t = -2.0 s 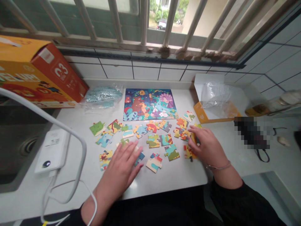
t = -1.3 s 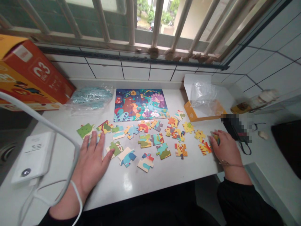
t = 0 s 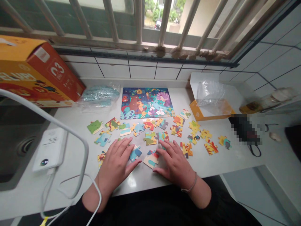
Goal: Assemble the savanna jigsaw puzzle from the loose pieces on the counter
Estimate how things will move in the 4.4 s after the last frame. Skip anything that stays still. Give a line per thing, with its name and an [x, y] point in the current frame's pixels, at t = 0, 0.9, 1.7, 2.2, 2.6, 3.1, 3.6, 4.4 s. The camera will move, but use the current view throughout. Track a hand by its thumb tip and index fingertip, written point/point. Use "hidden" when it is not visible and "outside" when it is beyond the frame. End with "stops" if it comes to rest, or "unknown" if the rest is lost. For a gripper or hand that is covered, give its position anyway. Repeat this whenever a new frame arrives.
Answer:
cream puzzle piece with red and blue stripes: [151, 159] [153, 154] [155, 157] [154, 162] [149, 167] [129, 158] [135, 149] [136, 150]
cream puzzle piece with blue elephant head: [135, 153] [139, 155] [143, 153] [143, 153] [143, 153] [142, 153] [144, 152] [142, 153]
left hand: [138, 158]/[136, 147] [139, 160]/[139, 149] [138, 164]/[139, 158] [141, 170]/[142, 167] [143, 176]/[145, 176] [123, 167]/[129, 162] [132, 159]/[137, 155] [132, 159]/[137, 155]
right hand: [154, 167]/[156, 151] [162, 162]/[161, 161] [159, 172]/[155, 170] [160, 171]/[158, 173] [159, 173]/[154, 172] [146, 158]/[145, 154] [148, 155]/[146, 151] [148, 154]/[141, 153]

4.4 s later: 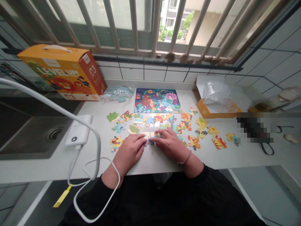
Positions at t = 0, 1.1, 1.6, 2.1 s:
left hand: [143, 144]/[148, 142] [146, 151]/[151, 145] [223, 190]/[217, 183] [225, 81]/[219, 89]

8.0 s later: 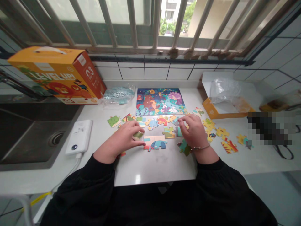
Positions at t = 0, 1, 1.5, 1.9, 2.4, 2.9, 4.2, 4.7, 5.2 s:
blue and yellow elephant body puzzle piece: [152, 124] [152, 124] [156, 130] [153, 154] [152, 160] [153, 162] [157, 161] [157, 162] [160, 156]
left hand: [145, 144]/[144, 135] [140, 135]/[140, 134] [140, 135]/[140, 135] [141, 136]/[142, 135] [145, 142]/[146, 138] [150, 144]/[151, 138] [150, 146]/[151, 142] stops
right hand: [181, 121]/[179, 123] [156, 126]/[159, 126] [162, 129]/[162, 127] [161, 151]/[159, 148] [159, 156]/[158, 153] [157, 170]/[157, 155] [161, 171]/[163, 156] [161, 170]/[163, 156] [165, 164]/[166, 151]

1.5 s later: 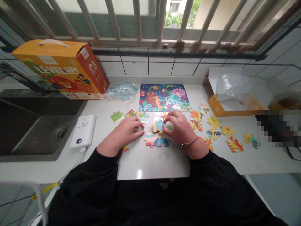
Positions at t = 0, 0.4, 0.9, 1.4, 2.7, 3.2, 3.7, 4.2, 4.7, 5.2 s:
blue and yellow elephant body puzzle piece: [159, 126] [155, 150] [155, 156] [155, 158] [160, 158] [160, 158] [163, 153] stops
left hand: [142, 131]/[143, 131] [144, 132]/[144, 131] [148, 138]/[149, 134] [153, 141]/[154, 134] [153, 142]/[153, 138] [153, 141]/[154, 138] [153, 142]/[153, 138] [153, 141]/[154, 138] [153, 141]/[153, 138] [146, 128]/[146, 127]
right hand: [165, 125]/[165, 123] [164, 147]/[162, 145] [162, 153]/[160, 150] [159, 166]/[159, 152] [164, 167]/[165, 153] [163, 167]/[166, 153] [167, 161]/[169, 148] [165, 162]/[163, 148] [177, 152]/[177, 146] [185, 149]/[186, 143]

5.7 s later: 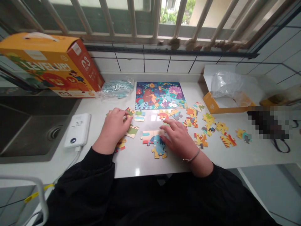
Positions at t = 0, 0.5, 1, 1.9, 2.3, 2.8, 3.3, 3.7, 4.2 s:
puzzle piece with sky stripe and green bush: [140, 116] [139, 116] [142, 121] [146, 134] [145, 134] [145, 134] [151, 135] [164, 131] [169, 136]
left hand: [130, 117]/[129, 116] [141, 120]/[135, 117] [140, 126]/[139, 119] [140, 135]/[149, 130] [141, 133]/[144, 130] [140, 132]/[141, 131] [145, 132]/[146, 129] [152, 136]/[153, 134] [154, 143]/[155, 141]
right hand: [162, 135]/[160, 129] [162, 131]/[161, 129] [164, 129]/[164, 130] [163, 131]/[163, 131] [165, 129]/[165, 129] [171, 125]/[170, 127] [153, 144]/[152, 130] [165, 138]/[163, 133] [175, 143]/[170, 141]

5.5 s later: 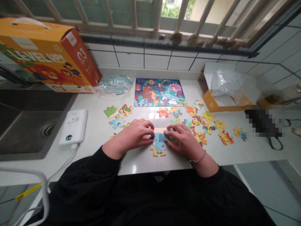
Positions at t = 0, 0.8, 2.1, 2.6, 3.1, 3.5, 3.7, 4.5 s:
cream puzzle piece with blue elephant head: [159, 133] [153, 131] [152, 120] [152, 119] [152, 119] [152, 119] [152, 119] hidden
blue and yellow elephant body puzzle piece: [159, 147] [153, 144] [153, 130] [152, 130] [152, 130] [152, 130] [152, 130] hidden
puzzle piece with sky stripe and green bush: [169, 134] [163, 130] [163, 119] [163, 119] [163, 119] [163, 119] [163, 119] hidden
light blue and yellow puzzle piece: [117, 122] [117, 122] [117, 122] [117, 122] [117, 122] [113, 119] [113, 120] [158, 127]
green and teal puzzle piece: hidden [184, 134] [190, 141] [190, 141] [190, 141] [190, 141] [190, 141] hidden
orange lion mane puzzle piece: [163, 113] [172, 115] [179, 117] [179, 117] [179, 117] [179, 117] [179, 117] hidden
left hand: [153, 140]/[153, 139] [147, 136]/[147, 135] [144, 125]/[147, 118] [109, 109]/[114, 104] [113, 115]/[110, 119] [118, 122]/[106, 122] [117, 124]/[104, 121] [158, 121]/[157, 116]
right hand: [166, 139]/[164, 135] [172, 130]/[167, 121] unknown

